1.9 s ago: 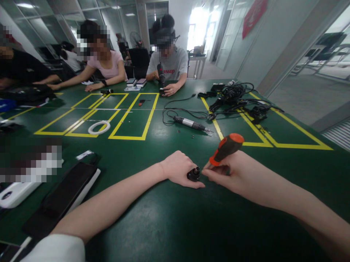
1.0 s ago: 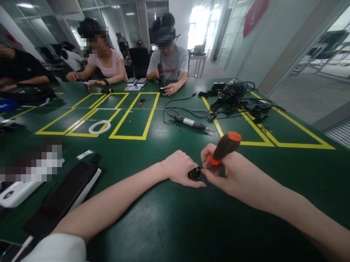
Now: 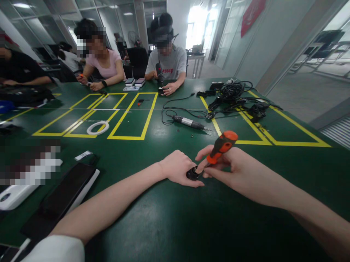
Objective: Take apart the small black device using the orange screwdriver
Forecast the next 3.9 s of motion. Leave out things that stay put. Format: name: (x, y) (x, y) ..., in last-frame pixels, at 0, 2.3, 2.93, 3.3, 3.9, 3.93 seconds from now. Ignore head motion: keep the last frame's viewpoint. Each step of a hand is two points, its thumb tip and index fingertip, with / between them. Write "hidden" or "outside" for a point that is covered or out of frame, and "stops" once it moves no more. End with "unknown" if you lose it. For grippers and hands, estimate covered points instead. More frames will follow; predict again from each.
orange and black screwdriver: (218, 151) (264, 174) (275, 181) (274, 187) (272, 197) (271, 197)
small black plug device: (192, 174) (201, 189) (202, 188) (201, 187) (199, 186) (198, 186)
left hand: (203, 186)/(186, 174) (212, 210)/(195, 187) (213, 204)/(199, 188) (212, 203)/(198, 187) (207, 201)/(201, 184) (204, 199)/(202, 184)
right hand: (203, 169)/(196, 164) (269, 149)/(260, 189) (275, 162)/(278, 210) unknown

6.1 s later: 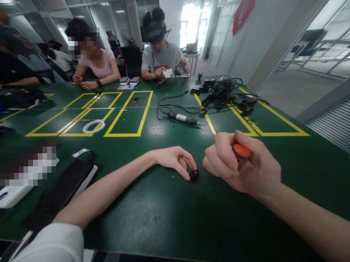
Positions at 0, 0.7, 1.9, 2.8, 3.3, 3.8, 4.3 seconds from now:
orange and black screwdriver: (239, 154) (236, 161) (230, 153) (230, 152) (241, 153) (234, 160) (239, 154)
left hand: (190, 182)/(194, 174) (190, 183)/(196, 173) (199, 168)/(201, 172) (198, 176)/(197, 174) stops
right hand: (233, 127)/(238, 168) (244, 140)/(237, 164) (242, 132)/(227, 151) (248, 141)/(229, 148) (233, 137)/(236, 169) (234, 133)/(220, 173) (238, 132)/(229, 167)

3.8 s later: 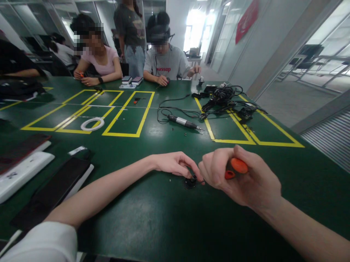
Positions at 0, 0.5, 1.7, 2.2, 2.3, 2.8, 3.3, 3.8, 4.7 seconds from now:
orange and black screwdriver: (233, 170) (239, 164) (240, 168) (239, 169) (242, 170) (240, 172) (236, 168) (235, 160) (217, 171)
right hand: (234, 143)/(219, 182) (239, 143)/(228, 177) (231, 145)/(239, 186) (232, 143)/(230, 180) (239, 139)/(236, 184) (245, 144)/(228, 182) (242, 147)/(231, 168) (204, 157)/(221, 166) (204, 186)/(206, 179)

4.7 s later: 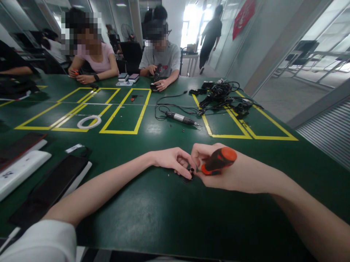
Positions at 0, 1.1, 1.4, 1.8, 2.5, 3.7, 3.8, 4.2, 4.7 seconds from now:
orange and black screwdriver: (213, 164) (218, 166) (215, 163) (217, 163) (214, 160) (220, 161) (223, 163) (223, 160) (215, 155)
right hand: (201, 179)/(202, 173) (196, 179)/(201, 176) (194, 178)/(200, 175) (192, 176)/(201, 174) (195, 177)/(201, 173) (196, 174)/(204, 174) (196, 175)/(205, 174) (195, 174)/(204, 173) (199, 174)/(203, 171)

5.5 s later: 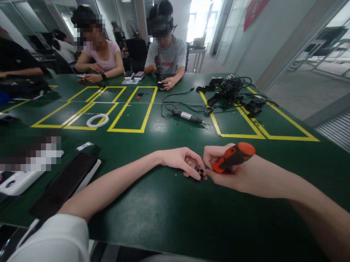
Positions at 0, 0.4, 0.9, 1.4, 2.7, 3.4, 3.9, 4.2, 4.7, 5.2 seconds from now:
orange and black screwdriver: (227, 161) (236, 164) (237, 167) (237, 165) (229, 165) (239, 156) (257, 149) (253, 150) (252, 153) (251, 154)
left hand: (202, 185)/(198, 175) (202, 184)/(203, 176) (202, 184)/(202, 176) (203, 184)/(200, 177) (203, 186)/(204, 177) (197, 185)/(204, 175) (202, 170)/(209, 154) (202, 170)/(209, 156) (203, 168)/(209, 153) (203, 174)/(203, 165)
right hand: (209, 176)/(215, 174) (206, 175)/(222, 175) (206, 177)/(216, 178) (204, 175)/(214, 176) (206, 178)/(210, 179) (211, 175)/(210, 177) (219, 156)/(215, 162) (218, 159)/(215, 168) stops

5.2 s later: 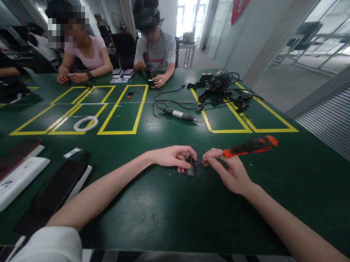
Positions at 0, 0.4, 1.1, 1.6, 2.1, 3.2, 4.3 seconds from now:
orange and black screwdriver: (239, 150) (236, 176) (225, 179) (199, 174) (198, 179) (250, 141) (251, 150)
small black plug device: (191, 166) (189, 167) (190, 166) (191, 165) (190, 165) (189, 152) (188, 154)
left hand: (195, 171)/(196, 162) (190, 184)/(194, 164) (188, 180)/(201, 163) (187, 178)/(201, 159) (187, 177)/(199, 165) (191, 159)/(203, 149) (194, 169)/(199, 156)
right hand: (208, 158)/(205, 167) (204, 169)/(201, 174) (203, 160)/(202, 166) (199, 163)/(199, 167) (198, 165)/(199, 169) (223, 139)/(224, 150) (213, 147)/(222, 146)

